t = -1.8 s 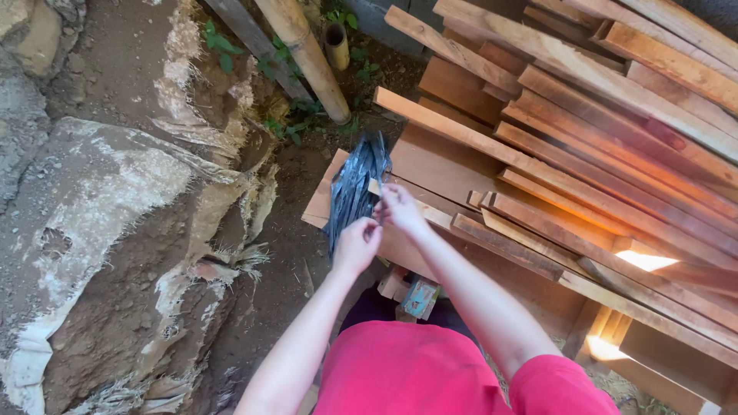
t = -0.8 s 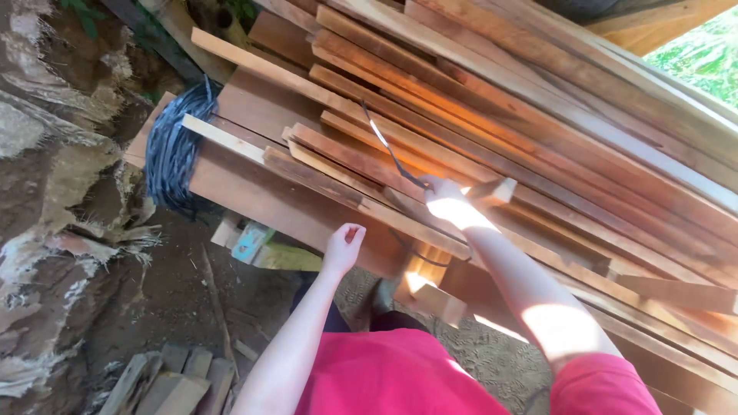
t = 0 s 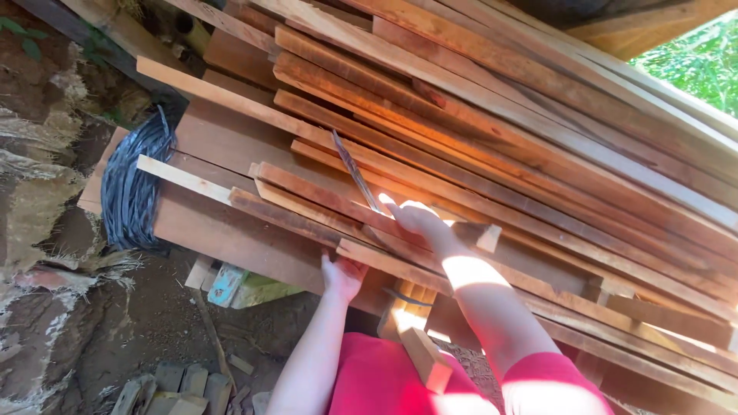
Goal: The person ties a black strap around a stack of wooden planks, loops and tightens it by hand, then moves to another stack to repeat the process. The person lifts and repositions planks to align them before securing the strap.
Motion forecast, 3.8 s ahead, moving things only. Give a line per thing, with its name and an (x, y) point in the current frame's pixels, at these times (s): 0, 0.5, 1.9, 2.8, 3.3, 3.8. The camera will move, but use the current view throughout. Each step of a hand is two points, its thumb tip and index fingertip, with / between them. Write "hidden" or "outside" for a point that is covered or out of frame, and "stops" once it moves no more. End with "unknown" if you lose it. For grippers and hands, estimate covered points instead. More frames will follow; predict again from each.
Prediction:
black plastic strap: (375, 205) (343, 202) (397, 227) (409, 194) (393, 220) (394, 229)
left hand: (319, 253)/(349, 242) (335, 252)/(352, 242) (385, 265)/(387, 276) (388, 272)/(395, 276) (412, 218)/(402, 223) (405, 206)/(401, 206)
right hand: (384, 201)/(399, 223) (390, 215)/(383, 208) (404, 218)/(392, 209) (402, 192)/(405, 208) (402, 217)/(397, 222) (396, 224)/(401, 230)

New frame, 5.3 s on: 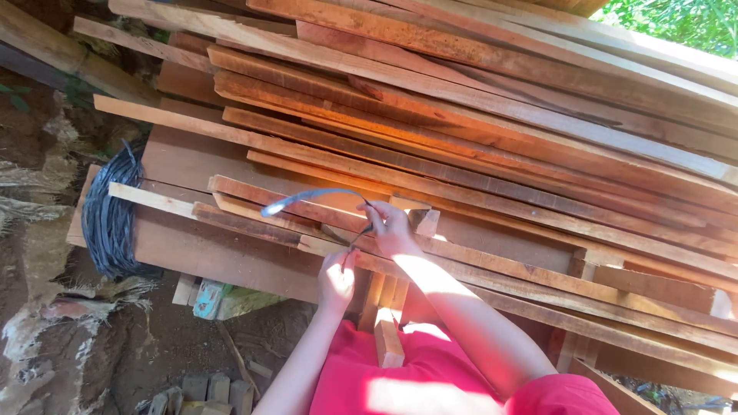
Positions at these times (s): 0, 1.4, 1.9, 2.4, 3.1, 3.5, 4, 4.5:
black plastic strap: (357, 234) (344, 226) (352, 236) (353, 227) (351, 233) (351, 236) (352, 236) (339, 218)
left hand: (354, 252)/(356, 255) (347, 223)/(348, 221) (333, 228)/(320, 216) (359, 228)/(354, 223) (360, 224)/(358, 223) (354, 222)/(352, 223) (353, 216)/(352, 220) (344, 218)/(351, 229)
right hand: (366, 210)/(359, 209) (351, 241)/(353, 232) (350, 230)/(357, 244) (356, 216)/(358, 226) (365, 224)/(357, 222) (368, 233)/(363, 233) (365, 227)/(356, 222) (351, 201)/(352, 209)

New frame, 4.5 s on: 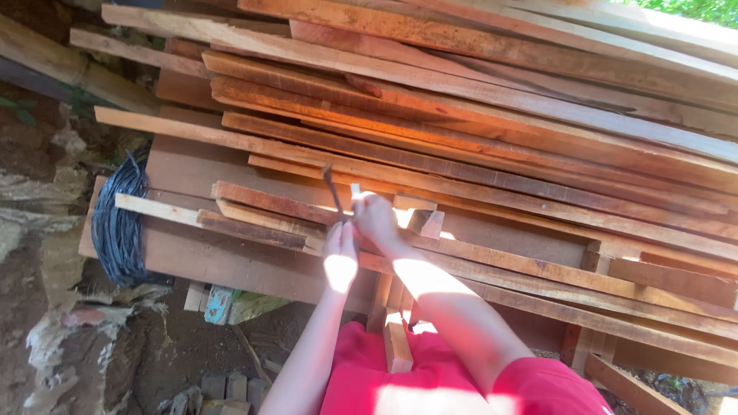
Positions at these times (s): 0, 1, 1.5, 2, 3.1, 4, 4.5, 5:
black plastic strap: (345, 221) (366, 238) (362, 226) (373, 241) (368, 243) (371, 247) (365, 218) (356, 239)
left hand: (350, 222)/(358, 233) (371, 248)/(370, 256) (361, 178)/(368, 188) (374, 241)/(379, 247) (379, 261)/(382, 271) (383, 260)/(386, 266) (366, 221)/(366, 236) (367, 194)/(364, 204)
right hand: (356, 204)/(358, 212) (370, 198)/(372, 193) (372, 212)/(371, 207) (371, 212)/(373, 214) (365, 219)/(370, 222) (374, 219)/(378, 230) (368, 226)/(370, 226) (360, 230)/(365, 232)

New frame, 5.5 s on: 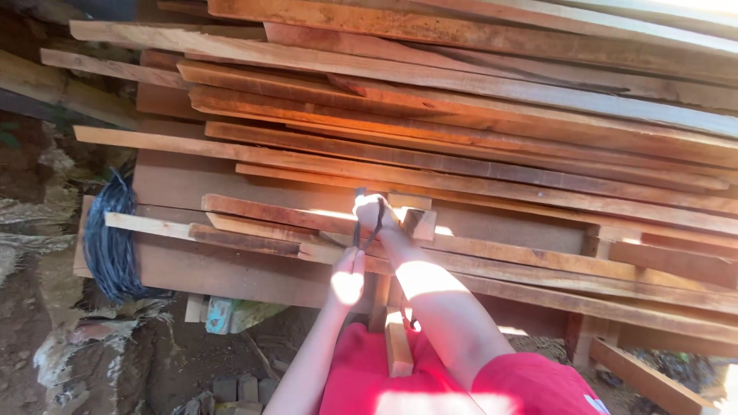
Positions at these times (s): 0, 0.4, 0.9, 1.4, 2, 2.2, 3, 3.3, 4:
left hand: (364, 251)/(366, 268) (363, 246)/(360, 264) (362, 267)/(362, 257) (324, 231)/(335, 247) (359, 167)/(365, 181) (347, 219)/(354, 214) (349, 214)/(348, 212) stops
right hand: (359, 201)/(362, 207) (355, 205)/(366, 218) (361, 212)/(364, 217) (356, 208)/(356, 220) (351, 212)/(351, 218) (354, 210)/(353, 218) (351, 206)/(355, 209) (353, 214)/(349, 207) (351, 222)/(357, 219)

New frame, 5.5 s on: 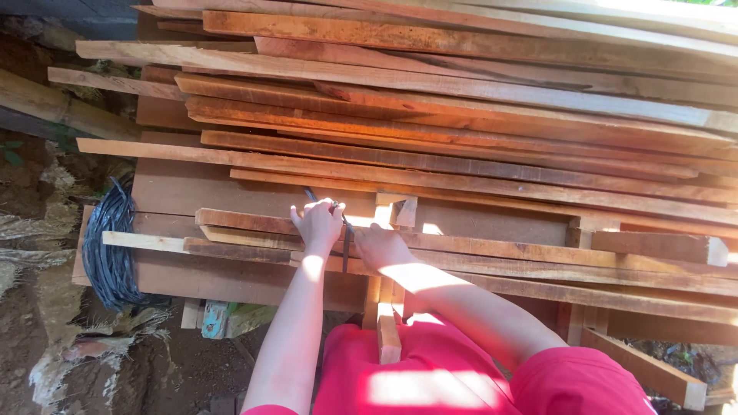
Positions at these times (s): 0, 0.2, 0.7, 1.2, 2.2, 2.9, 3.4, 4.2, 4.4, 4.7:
left hand: (339, 206)/(334, 212) (343, 205)/(336, 211) (339, 203)/(340, 214) (341, 198)/(339, 210) (335, 187)/(336, 198) (342, 221)/(336, 218) (321, 251)/(280, 263) (307, 220)/(311, 241) (313, 231)/(315, 249) (303, 263)/(304, 263)
right hand: (353, 245)/(365, 246) (352, 238)/(368, 240) (359, 219)/(357, 221) (361, 233)/(359, 241) (359, 240)/(359, 239) (359, 278)/(351, 234) (559, 282)/(541, 296) (583, 267)/(555, 280) (586, 268)/(558, 282) (531, 269)/(546, 281)

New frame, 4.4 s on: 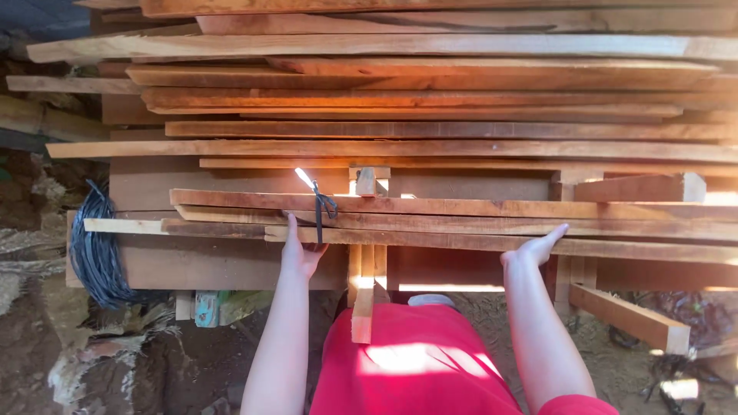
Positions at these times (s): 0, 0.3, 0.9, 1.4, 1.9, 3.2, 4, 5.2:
black plastic strap: hidden hidden hidden hidden (86, 258) (292, 201) (426, 255) (458, 206)
left hand: (293, 209)/(301, 229) (289, 243)/(291, 244) (152, 296)/(157, 294) (88, 263)/(84, 260) (74, 264)/(77, 262) (270, 232)/(273, 227) (420, 219)/(416, 215) (494, 210)/(462, 212)
right hand: (566, 217)/(545, 238) (514, 226)/(533, 238) (152, 268)/(148, 266) (88, 267)/(89, 267) (97, 252)/(107, 246) (295, 213)/(295, 207) (435, 290)/(428, 273) (457, 254)/(459, 250)

